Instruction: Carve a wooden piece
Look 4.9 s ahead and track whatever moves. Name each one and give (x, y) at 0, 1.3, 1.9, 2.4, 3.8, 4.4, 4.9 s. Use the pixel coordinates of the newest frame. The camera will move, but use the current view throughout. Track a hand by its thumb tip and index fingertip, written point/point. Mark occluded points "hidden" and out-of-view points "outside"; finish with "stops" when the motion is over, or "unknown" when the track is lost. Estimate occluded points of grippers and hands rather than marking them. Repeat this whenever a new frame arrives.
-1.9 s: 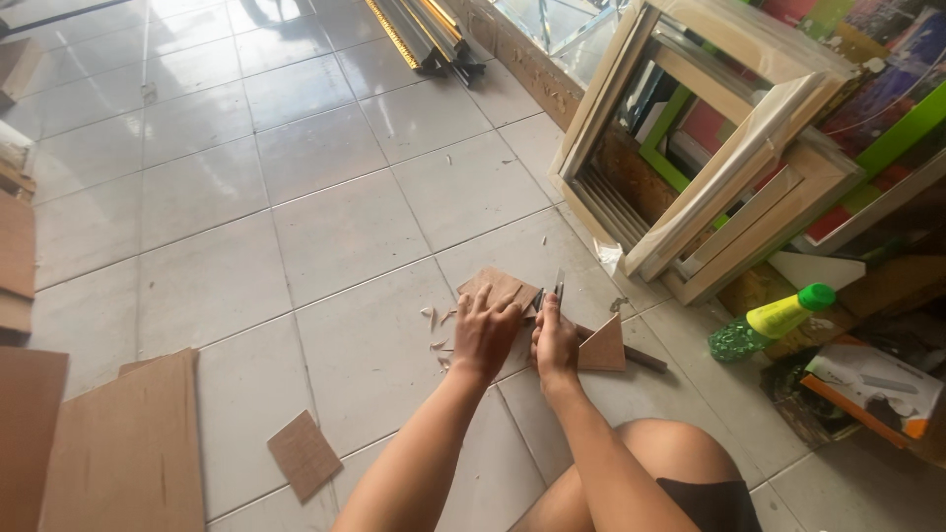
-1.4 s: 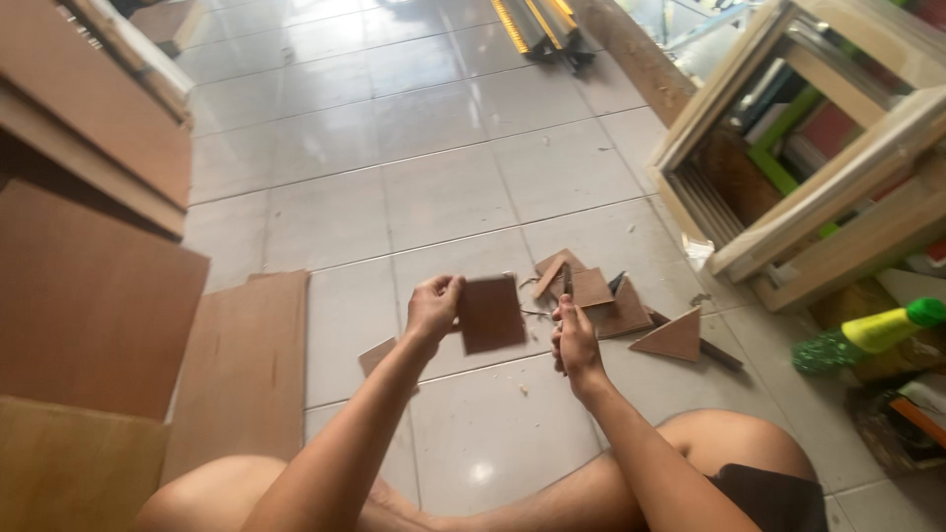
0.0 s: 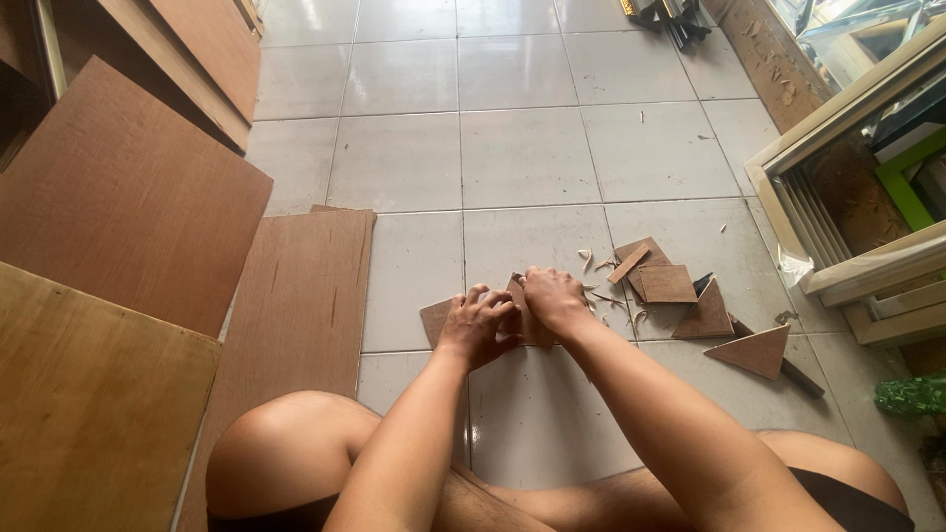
brown plywood piece with a pale side: (529, 313) (532, 318) (532, 307) (546, 281) (528, 303) (537, 294) (575, 300)
left hand: (518, 342)/(514, 316) (515, 339)/(512, 313) (514, 332)/(506, 313) (521, 263)/(523, 268) (521, 326)/(510, 308) (523, 319)/(510, 296) (552, 289)/(548, 294)
right hand: (526, 280)/(534, 286) (515, 281)/(521, 289) (548, 370)/(558, 373) (570, 297)/(571, 313) (518, 264)/(520, 271) (564, 355)/(572, 361) (590, 313)/(624, 287)

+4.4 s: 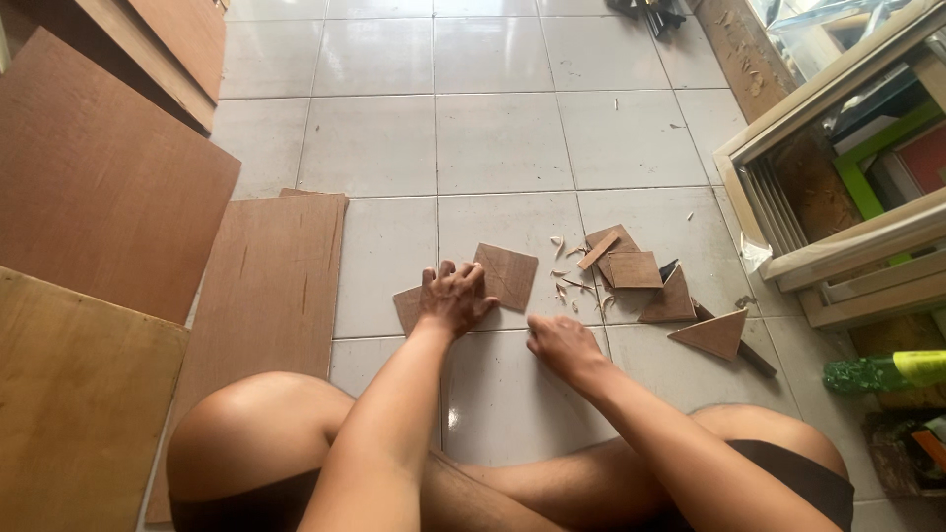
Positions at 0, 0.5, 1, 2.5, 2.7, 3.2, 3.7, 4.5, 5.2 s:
utility knife: hidden hidden hidden (593, 351) (593, 351) (591, 331) (610, 319) (578, 338) (580, 336)
brown plywood piece with a pale side: (504, 276) (536, 280) (529, 295) (513, 309) (482, 288) (516, 309) (565, 287) (523, 308) (521, 307)
triangular plywood piece: hidden hidden (564, 304) (514, 351) (501, 339) (469, 312) stops
left hand: (492, 301)/(479, 279) (518, 271)/(514, 275) (536, 296)/(532, 286) (520, 305)/(518, 314) (482, 287)/(484, 293) (517, 299)/(517, 314) (571, 301)/(568, 315) (519, 301)/(520, 316) (518, 300)/(518, 315)
right hand: (530, 335)/(538, 341) (553, 294)/(587, 268) (559, 304)/(570, 299) (604, 304)/(607, 283) (588, 355)/(605, 330) (580, 329)/(583, 320) (586, 304)/(587, 295) (576, 332)/(574, 328) (573, 331)/(575, 333)

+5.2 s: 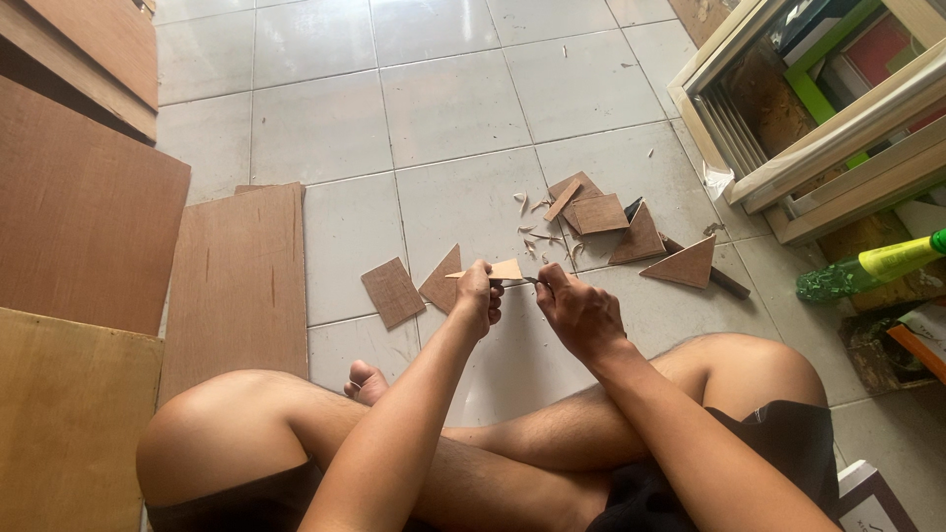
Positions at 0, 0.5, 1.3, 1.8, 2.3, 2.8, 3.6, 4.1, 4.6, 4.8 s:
utility knife: (550, 287) (555, 286) (578, 305) (578, 304) (575, 306) (571, 304) (579, 269) (560, 280) (553, 294) (553, 292)
right hand: (543, 283)/(546, 285) (548, 285)/(554, 282) (542, 290)/(551, 293) (541, 288)/(551, 295) (534, 287)/(545, 297) (530, 283)/(543, 295) (569, 246)/(565, 230) (565, 293)/(552, 272) (569, 303)/(553, 295) (564, 300)/(554, 299)

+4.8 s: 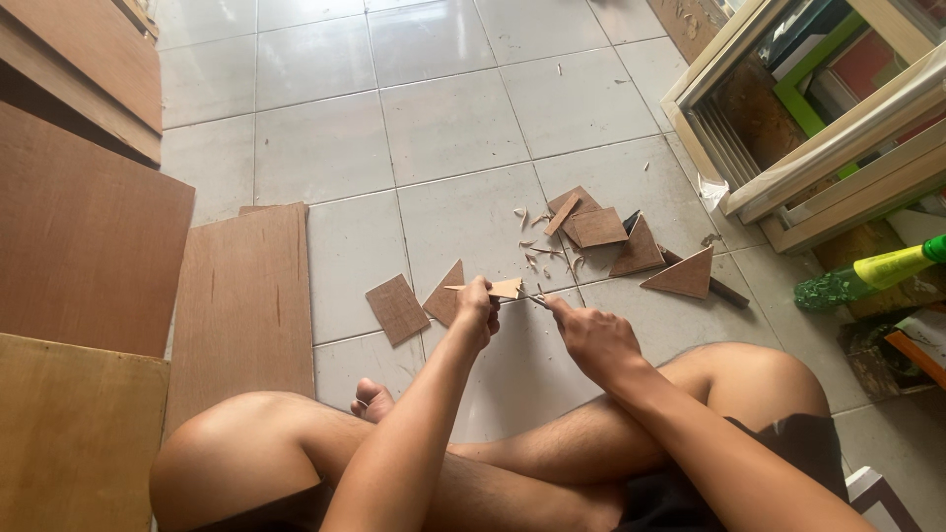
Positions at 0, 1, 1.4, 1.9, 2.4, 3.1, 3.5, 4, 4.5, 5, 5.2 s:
utility knife: (551, 304) (542, 289) (549, 295) (567, 260) (571, 254) (570, 268) (557, 267) (564, 268) (553, 268) (534, 261) (528, 269)
brown plywood piece with a pale side: (498, 288) (501, 289) (501, 284) (517, 290) (521, 308) (516, 267) (504, 287) (511, 259) (527, 243) (486, 249) (483, 254)
left hand: (490, 279)/(490, 293) (493, 279)/(493, 294) (494, 277)/(493, 291) (515, 293)/(494, 294) (519, 327)/(528, 295) (512, 254)/(483, 258) (498, 276)/(504, 292) (485, 283)/(478, 262) (485, 276)/(464, 249) (483, 268)/(475, 265) (476, 269)/(477, 256)
right hand: (563, 312)/(553, 311) (552, 293)/(544, 294) (560, 297)/(554, 304) (541, 271)/(548, 283) (559, 245)/(545, 269) (554, 275)/(563, 291) (543, 275)/(541, 291) (540, 280)/(546, 276) (540, 268)/(549, 278) (537, 279)/(527, 282) (538, 284)/(532, 286)

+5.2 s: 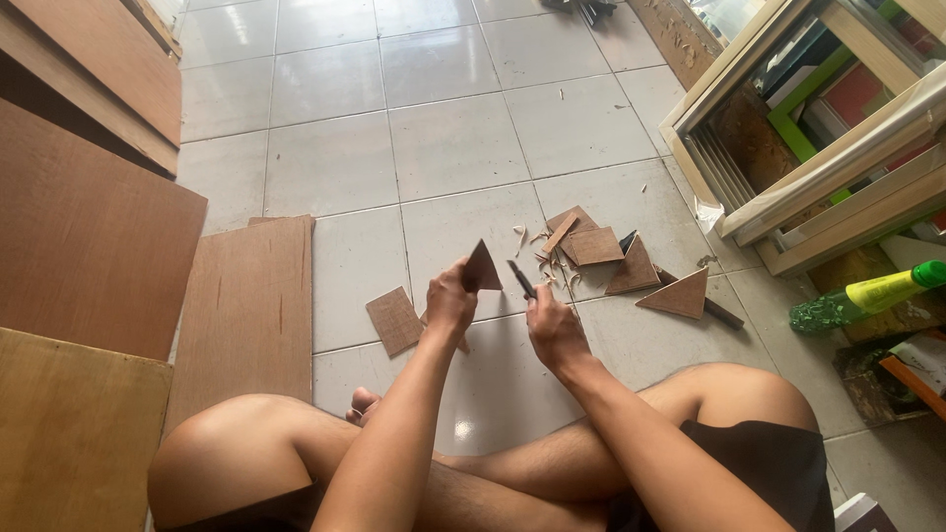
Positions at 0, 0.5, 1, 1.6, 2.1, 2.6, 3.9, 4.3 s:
utility knife: (526, 285) (518, 301) (521, 300) (514, 296) (555, 276) (551, 278) (533, 316) (533, 319)
brown plywood piece with a pale side: (482, 269) (485, 274) (491, 274) (478, 278) (493, 275) (495, 273) (483, 289) (486, 289)
left hand: (474, 284)/(476, 271) (478, 287)/(482, 279) (483, 290)/(487, 282) (478, 289)/(480, 279) (511, 292)/(500, 278) (515, 289)/(506, 275) (488, 287)/(489, 298) (488, 286)/(485, 298)
right hand: (535, 299)/(530, 302) (529, 315)/(528, 316) (536, 313)/(535, 315) (527, 304)/(528, 306) (529, 294)/(540, 296) (546, 279)/(553, 293) (547, 327)/(548, 332) (545, 328)/(545, 333)

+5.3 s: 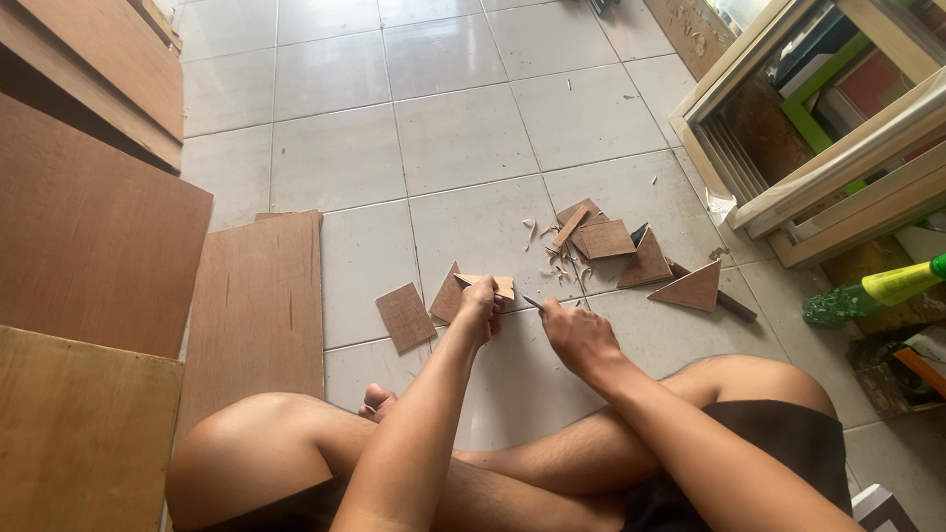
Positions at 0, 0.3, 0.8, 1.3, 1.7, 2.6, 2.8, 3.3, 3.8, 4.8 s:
utility knife: (540, 307) (538, 315) (532, 299) (540, 281) (655, 253) (748, 245) (779, 233) (712, 240) (607, 233) (668, 240)
brown plywood piece with a pale side: (494, 287) (494, 288) (495, 285) (507, 283) (614, 267) (690, 241) (696, 216) (698, 225) stops
triangular plywood piece: (692, 288) (692, 288) (692, 288) (692, 288) (692, 288) (705, 267) (717, 232) (725, 240) stops
dark triangular plywood piece: (645, 262) (645, 262) (645, 262) (645, 262) (645, 262) (663, 245) (666, 217) stops
small rectangular plywood piece: (606, 239) (606, 239) (606, 239) (606, 239) (606, 239) (606, 239) (606, 239) (602, 256) (497, 259) (611, 271)
left hand: (499, 282)/(496, 294) (500, 286)/(499, 298) (497, 285)/(495, 291) (516, 288)/(514, 304) (602, 287)/(597, 300) (691, 271)/(678, 270) (700, 239)/(676, 233) (619, 272)/(617, 233) (508, 256)/(499, 244) (517, 273)/(511, 265)
right hand: (546, 313)/(552, 321) (547, 323)/(552, 332) (549, 305)/(546, 315) (542, 290)/(544, 304) (625, 258)/(639, 279) (717, 249)/(718, 254) (753, 231)/(750, 237) (687, 252)/(701, 249) (585, 241)/(593, 240) (654, 235)/(639, 249)

